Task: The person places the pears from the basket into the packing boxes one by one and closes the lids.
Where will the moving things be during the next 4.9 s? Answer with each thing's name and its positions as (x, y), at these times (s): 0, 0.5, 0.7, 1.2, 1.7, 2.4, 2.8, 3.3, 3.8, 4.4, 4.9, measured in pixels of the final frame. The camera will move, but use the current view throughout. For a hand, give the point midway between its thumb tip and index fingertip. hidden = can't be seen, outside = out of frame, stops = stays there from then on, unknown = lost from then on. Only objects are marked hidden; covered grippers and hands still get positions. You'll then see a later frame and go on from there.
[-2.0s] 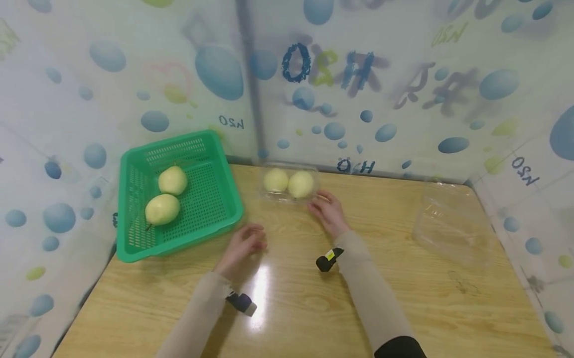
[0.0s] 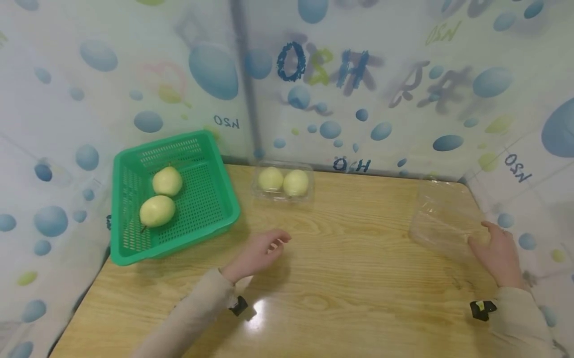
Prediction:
clear plastic clamshell box: (448, 222) (447, 223) (444, 223) (430, 222) (394, 226) (356, 227) (345, 231) (340, 235) stops
left hand: (282, 243) (272, 233) (263, 224) (238, 208) (223, 201) (210, 198) (210, 198) (212, 199) (212, 200) (188, 176) (171, 182)
right hand: (472, 229) (480, 240) (478, 238) (466, 240) (424, 238) (388, 235) (376, 241) (371, 246) stops

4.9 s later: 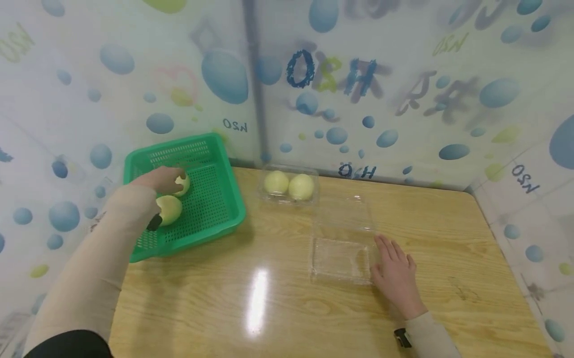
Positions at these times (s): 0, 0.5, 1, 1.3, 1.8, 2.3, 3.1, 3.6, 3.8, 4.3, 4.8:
large yellow pear: (166, 210) (166, 210) (169, 211) (169, 214) (172, 203) (177, 198) (208, 196) (233, 202) (245, 207) (267, 217) (289, 227)
left hand: (180, 182) (168, 195) (171, 202) (172, 203) (180, 196) (187, 193) (217, 195) (240, 199) (249, 204) (269, 218) (289, 230)

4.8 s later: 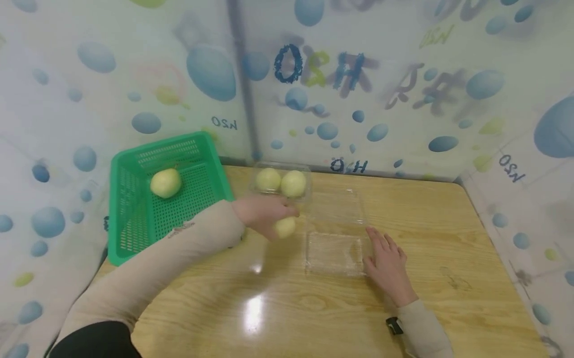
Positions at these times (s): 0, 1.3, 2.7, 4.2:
large yellow pear: (281, 224) (323, 243) (322, 245) (320, 249)
left hand: (282, 227) (323, 243) (319, 268) (290, 237)

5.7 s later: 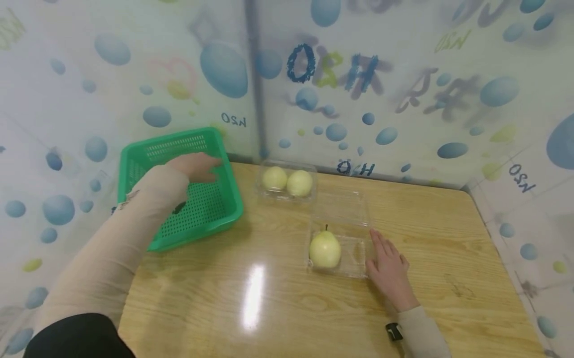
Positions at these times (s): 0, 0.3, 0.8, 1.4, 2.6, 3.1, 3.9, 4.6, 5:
round yellow pear: hidden hidden hidden (176, 176) hidden (189, 174) (200, 171) (215, 170) (228, 173)
left hand: (215, 171) (202, 173) (187, 172) (175, 167) unknown

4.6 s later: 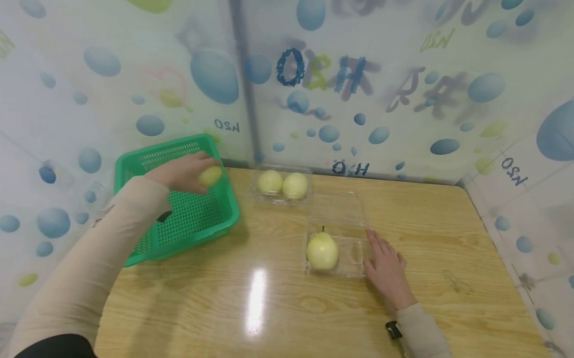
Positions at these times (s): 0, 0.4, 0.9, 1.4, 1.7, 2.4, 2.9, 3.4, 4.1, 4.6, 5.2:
round yellow pear: (208, 176) (221, 178) (233, 181) (252, 189) (263, 195) (301, 219) (325, 232) (346, 236) (353, 242) stops
left hand: (209, 178) (220, 180) (232, 181) (250, 194) (262, 201) (299, 226) (322, 239) (342, 244) (350, 249) (349, 248) (351, 257)

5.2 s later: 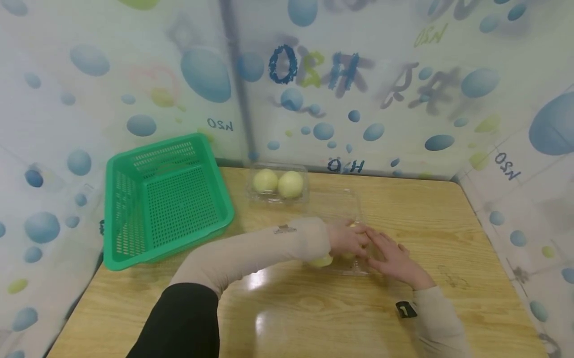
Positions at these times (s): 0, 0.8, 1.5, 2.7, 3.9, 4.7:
clear plastic clamshell box: (334, 233) (334, 233) (334, 233) (336, 232) (340, 226) (346, 224)
left hand: (347, 256) (341, 237) (299, 208) (297, 217) (303, 236) (308, 236)
right hand: (360, 243) (359, 243) (367, 236) (365, 212) (368, 205) (377, 207)

